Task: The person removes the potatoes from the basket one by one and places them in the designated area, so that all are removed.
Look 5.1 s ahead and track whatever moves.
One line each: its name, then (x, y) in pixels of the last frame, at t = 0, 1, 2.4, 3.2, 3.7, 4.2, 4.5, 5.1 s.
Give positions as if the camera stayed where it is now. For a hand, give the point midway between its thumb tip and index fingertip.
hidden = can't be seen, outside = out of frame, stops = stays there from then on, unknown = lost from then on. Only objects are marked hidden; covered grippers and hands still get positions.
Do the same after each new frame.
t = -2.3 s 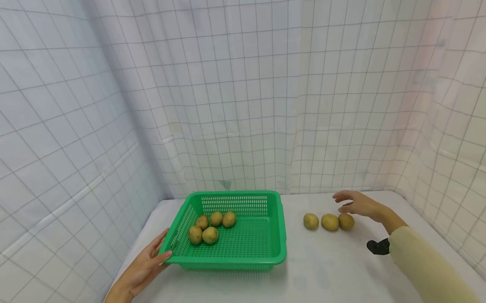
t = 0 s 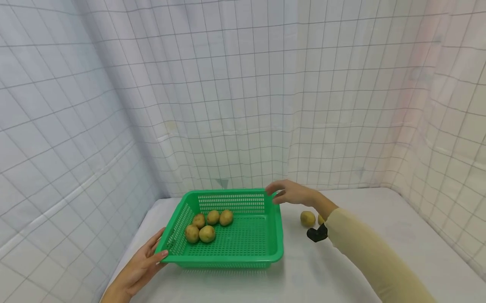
oblong yellow potato: (226, 218) (226, 218) (227, 221) (225, 218) (229, 208) (236, 202) (238, 202) (252, 200)
right hand: (261, 196) (231, 202) (216, 218) (215, 219) (218, 208) (225, 202) (227, 202) (240, 200)

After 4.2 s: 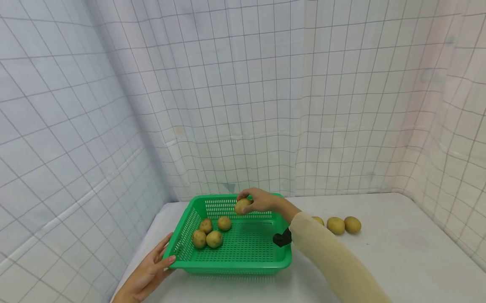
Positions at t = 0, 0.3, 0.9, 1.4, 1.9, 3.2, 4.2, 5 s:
oblong yellow potato: (243, 206) (245, 206) (259, 205) (272, 201) (286, 200) (323, 199) (353, 203) (372, 217)
right hand: (232, 206) (233, 207) (247, 204) (261, 201) (274, 199) (310, 197) (340, 201) (358, 214)

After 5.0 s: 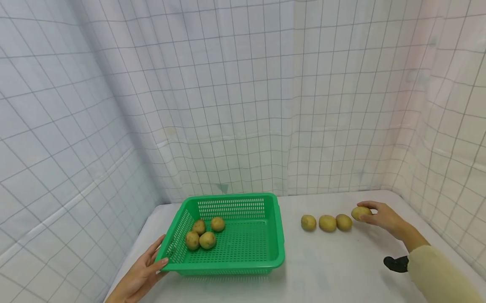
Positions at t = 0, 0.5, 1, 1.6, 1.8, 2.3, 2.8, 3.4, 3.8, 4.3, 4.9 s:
right hand: (349, 211) (351, 219) (354, 218) (355, 213) (353, 212) (342, 208) (322, 203) (301, 201) (291, 199) (280, 198) (263, 199)

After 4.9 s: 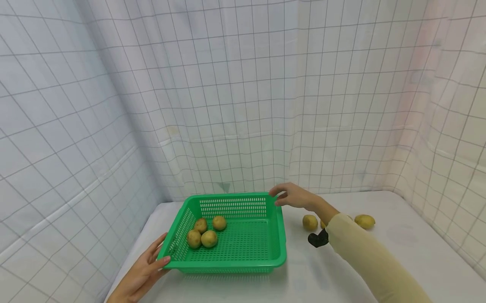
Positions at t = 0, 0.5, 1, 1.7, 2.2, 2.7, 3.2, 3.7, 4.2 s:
right hand: (265, 198) (253, 200) (246, 202) (231, 207) (222, 213) (214, 214) (207, 219) (212, 225) (211, 226)

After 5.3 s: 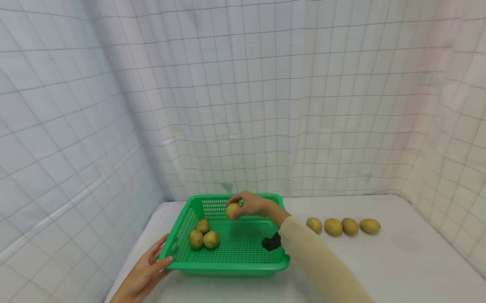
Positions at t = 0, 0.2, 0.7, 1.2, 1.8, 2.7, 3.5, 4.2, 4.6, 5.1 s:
round yellow potato: (233, 211) (238, 210) (249, 207) (262, 205) (281, 208) (313, 237) (319, 248) stops
right hand: (220, 212) (226, 210) (235, 208) (249, 205) (268, 208) (300, 235) (307, 245) (306, 234) (298, 228) (283, 218)

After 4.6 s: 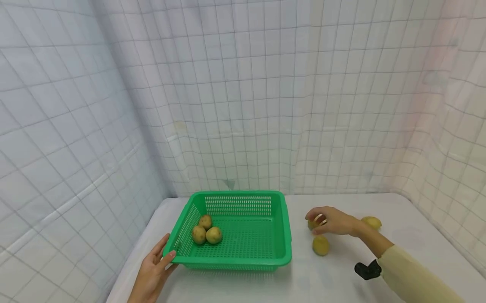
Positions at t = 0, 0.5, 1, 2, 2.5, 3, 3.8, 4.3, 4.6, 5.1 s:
round yellow potato: (214, 236) (214, 236) (214, 236) (214, 236) (214, 236) (214, 236) (214, 236) (217, 233) (215, 233) (214, 225)
right hand: (300, 225) (286, 216) (272, 210) (232, 212) (222, 217) (213, 224) (205, 236) (206, 233) (205, 234) (205, 227)

